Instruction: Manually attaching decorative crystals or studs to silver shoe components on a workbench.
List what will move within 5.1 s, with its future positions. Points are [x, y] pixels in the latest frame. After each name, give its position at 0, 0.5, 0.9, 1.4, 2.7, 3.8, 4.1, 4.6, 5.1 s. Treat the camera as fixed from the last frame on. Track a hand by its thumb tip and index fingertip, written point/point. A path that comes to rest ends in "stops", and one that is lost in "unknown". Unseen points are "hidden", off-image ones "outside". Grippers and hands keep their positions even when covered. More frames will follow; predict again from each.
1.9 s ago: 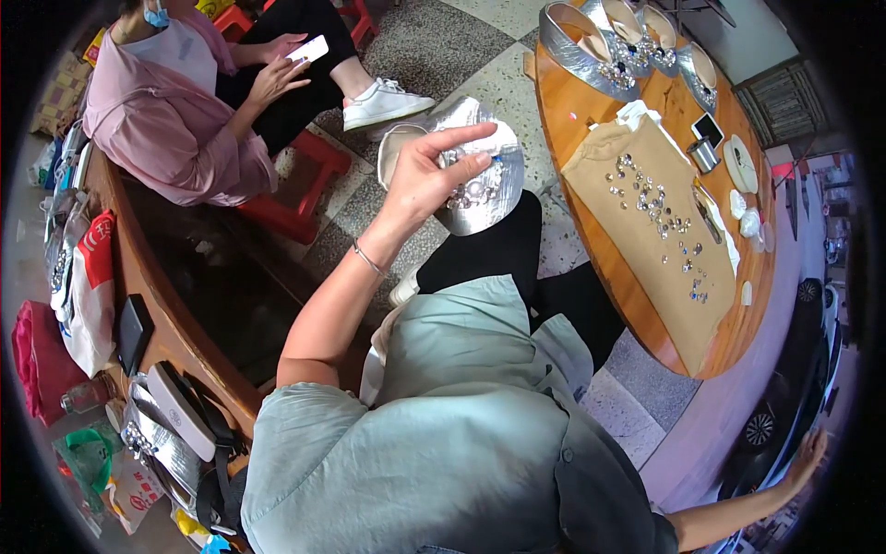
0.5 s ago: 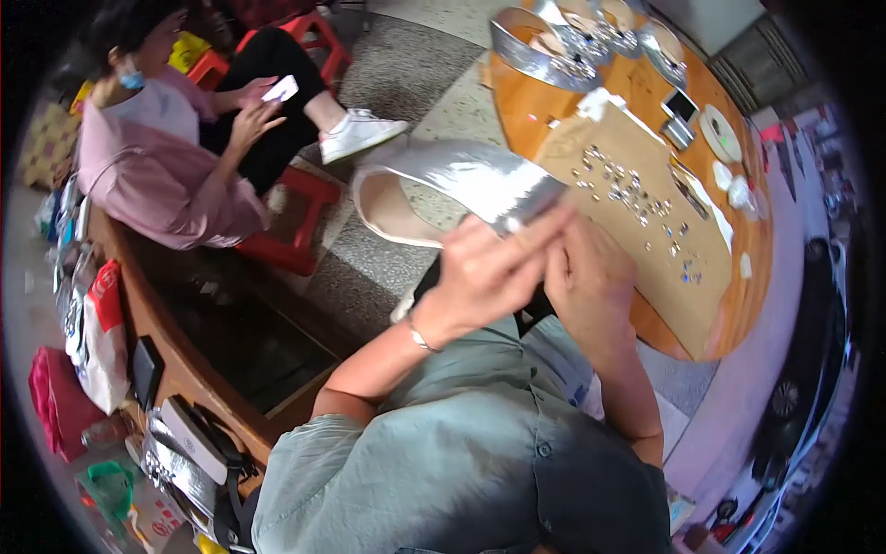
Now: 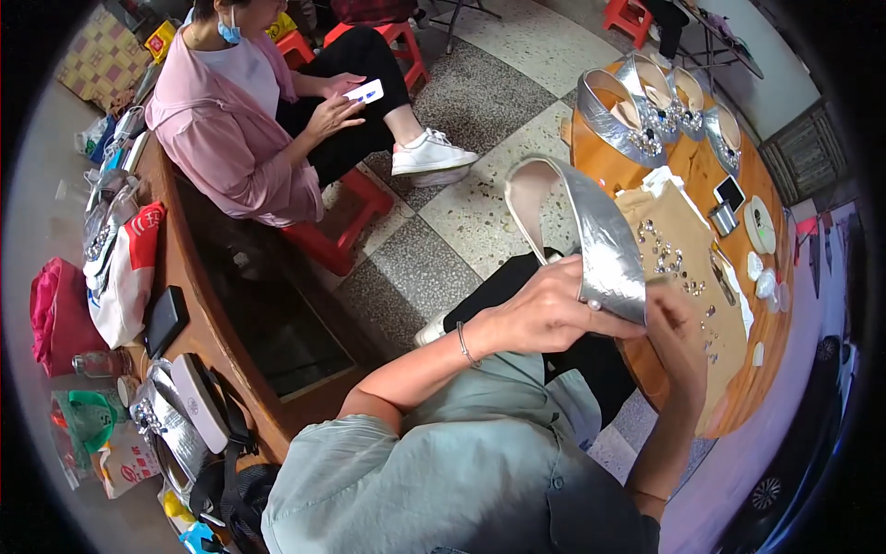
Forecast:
silver beaded shoe upper: [598, 235] [575, 268] [432, 172] [523, 230] [586, 318] [586, 318] [581, 315] [524, 301] [430, 237]
sewing needle with thread: hidden hidden [523, 271] hidden hidden hidden hidden hidden [558, 282]
left hand: [589, 314]/[634, 324] [569, 252]/[583, 222] [429, 145]/[422, 123] [537, 204]/[530, 164] [607, 308]/[615, 253] [608, 314]/[620, 257] [602, 310]/[612, 262] [554, 305]/[575, 268] [461, 250]/[467, 231]
right hand: [655, 306]/[652, 291] [746, 316]/[746, 305] [759, 500]/[761, 494] [777, 480]/[784, 470] [613, 302]/[618, 279] [610, 313]/[610, 303] [606, 308]/[618, 289] [576, 306]/[572, 296] [804, 328]/[801, 309]

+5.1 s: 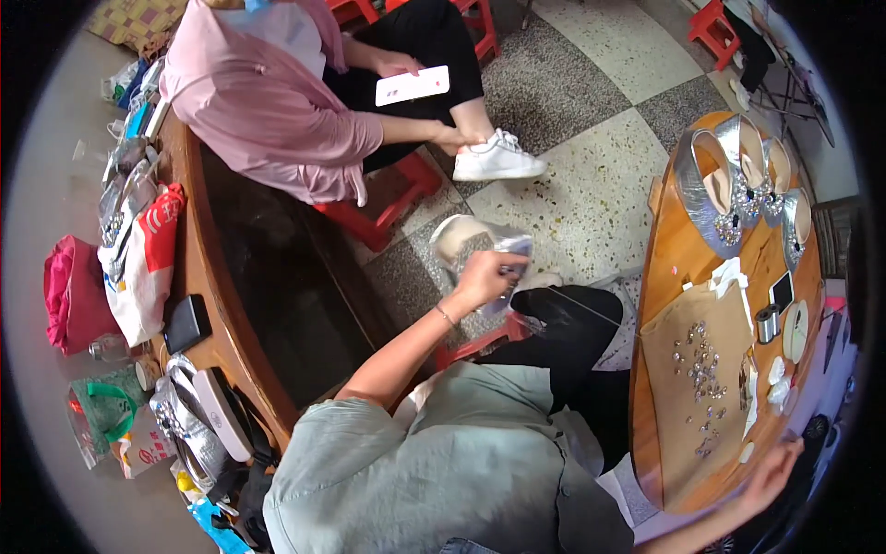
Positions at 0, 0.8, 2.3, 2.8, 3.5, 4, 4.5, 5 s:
silver beaded shoe upper: [485, 256] [526, 258] [617, 342] [629, 358] stops
sewing needle with thread: [598, 316] hidden hidden hidden [679, 395] stops
left hand: [514, 277]/[524, 259] [538, 239]/[541, 222] [631, 318]/[634, 301] [641, 338]/[645, 319] unknown
right hand: [789, 458]/[795, 440] [699, 491]/[705, 483] [715, 412]/[718, 407] [702, 400]/[708, 394] [672, 406]/[678, 402] stops

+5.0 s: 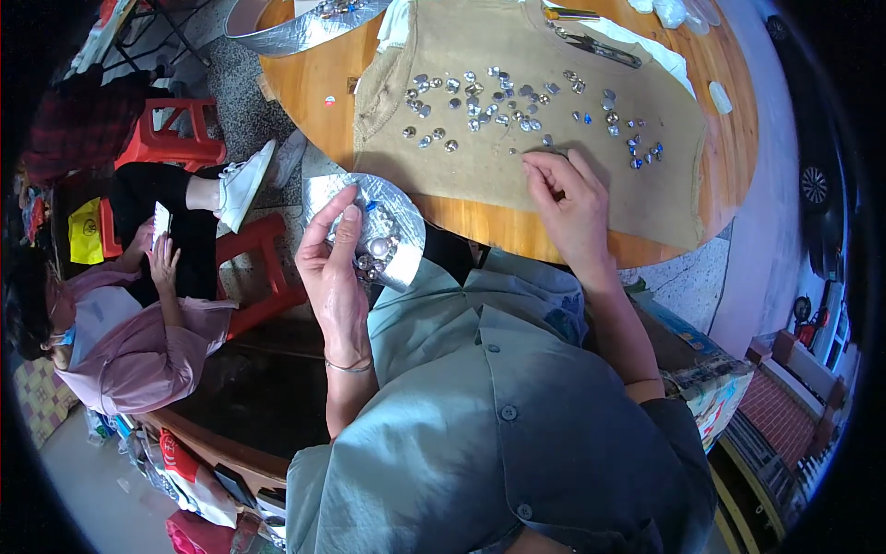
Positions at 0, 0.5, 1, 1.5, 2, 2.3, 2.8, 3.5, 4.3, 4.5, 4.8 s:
silver beaded shoe upper: [379, 230] [391, 232] [404, 233] [381, 239] [379, 233] [362, 229] [349, 234] [301, 228] [351, 247] [308, 241] [223, 251]
sewing needle with thread: [522, 155] [521, 155] [477, 169] [415, 210] [421, 187] [413, 207] [379, 213] [428, 173] [458, 150] [448, 148] [441, 172]
small silver crystal: [512, 151] [512, 151] [476, 174] hidden hidden hidden hidden hidden hidden hidden hidden
right hand: [533, 170]/[530, 158] [533, 169]/[530, 155] [498, 183]/[486, 161] [432, 213]/[423, 201] [439, 175]/[435, 173] [426, 211]/[422, 206] [395, 211]/[384, 199] [395, 203]/[391, 187] [631, 96]/[612, 79] [744, 177]/[747, 160] [804, 258]/[803, 259]

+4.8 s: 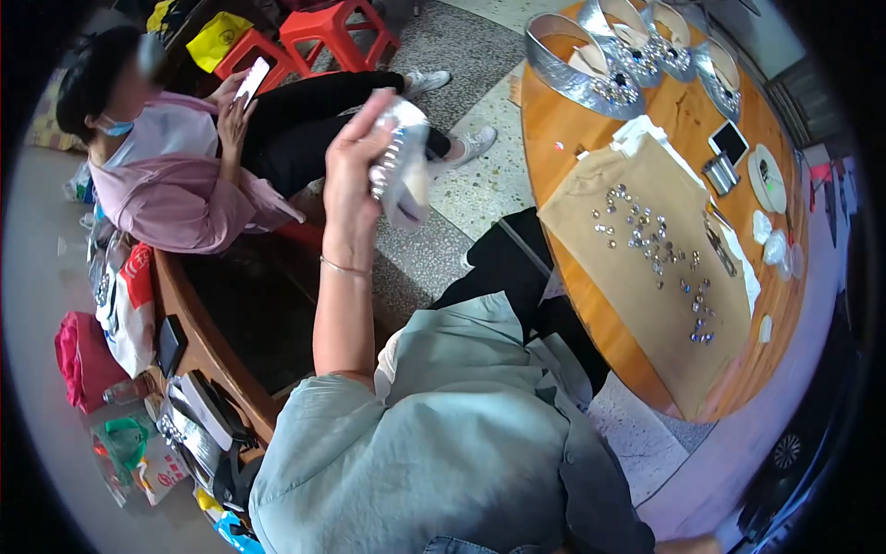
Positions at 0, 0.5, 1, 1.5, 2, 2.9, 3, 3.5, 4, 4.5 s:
silver beaded shoe upper: [401, 159] [449, 174] [456, 178] [555, 247] [558, 250] [561, 261] [564, 262] [554, 249] [323, 185] [504, 237]
sewing needle with thread: [523, 247] hidden hidden hidden hidden hidden hidden [607, 245] [502, 392] [650, 276]
left hand: [400, 128]/[401, 98] [442, 139]/[438, 107] [462, 170]/[449, 117] [570, 266]/[580, 187] [580, 271]/[593, 197] [580, 283]/[598, 212] [581, 286]/[600, 216] [568, 294]/[598, 248] [357, 187]/[361, 158] [508, 209]/[512, 188]
right hand: [751, 487]/[749, 487] [780, 466]/[782, 464] [792, 468]/[798, 464] [601, 258]/[590, 241] [594, 257]/[582, 242] [592, 265]/[577, 248] [594, 264]/[583, 243] [625, 283]/[626, 258] [720, 548]/[722, 542] [655, 294]/[659, 287]

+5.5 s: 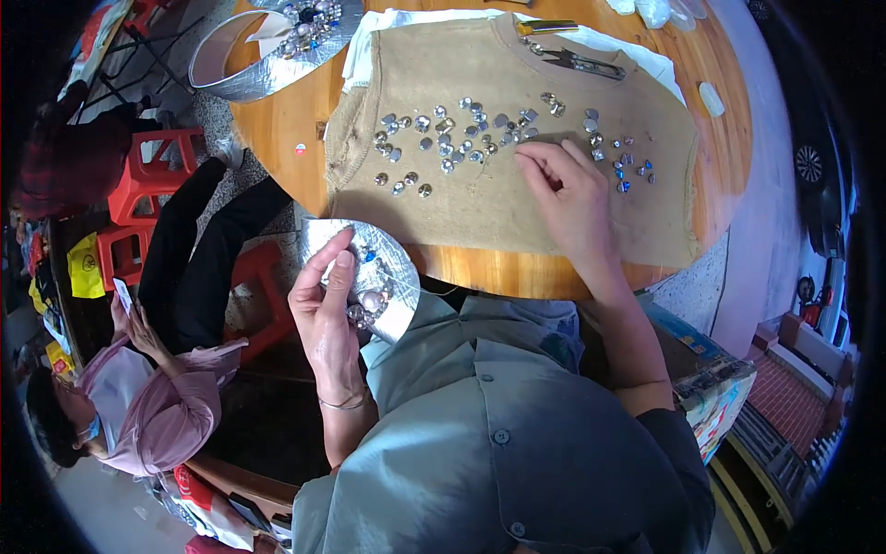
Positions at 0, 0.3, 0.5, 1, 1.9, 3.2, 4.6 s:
silver beaded shoe upper: [371, 280] [369, 284] [370, 284] [373, 283] [376, 320] [374, 317] [379, 323]
sewing needle with thread: [515, 150] [509, 161] [512, 159] [509, 155] [382, 299] [416, 287] hidden
right hand: [527, 161]/[527, 149] [523, 168]/[523, 157] [525, 170]/[525, 158] [524, 166]/[524, 155] [431, 301]/[397, 293] [433, 280]/[423, 271] [412, 293]/[394, 289]

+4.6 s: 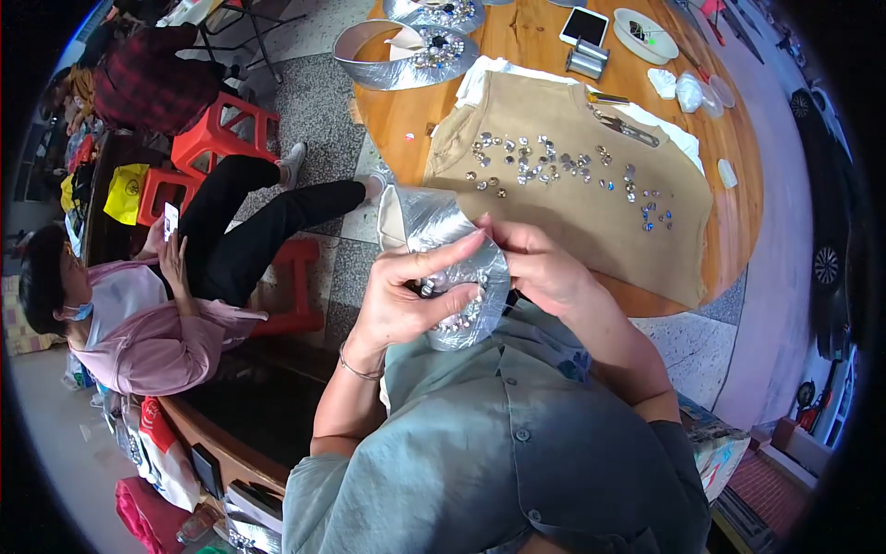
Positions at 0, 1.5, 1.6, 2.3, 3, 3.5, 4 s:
silver beaded shoe upper: [450, 266] [424, 252] [434, 256] [446, 257] [465, 258] [458, 253] [471, 265]
left hand: [473, 299]/[480, 241] [424, 224]/[419, 184] [431, 226]/[431, 189] [435, 225]/[429, 188] [443, 244]/[438, 185] [482, 261]/[460, 192] [486, 263]/[470, 194]
right hand: [482, 250]/[467, 246] [579, 223]/[571, 199] [498, 216]/[491, 218] [487, 242]/[480, 248] [501, 223]/[492, 225] [507, 238]/[487, 229] [502, 248]/[483, 238]

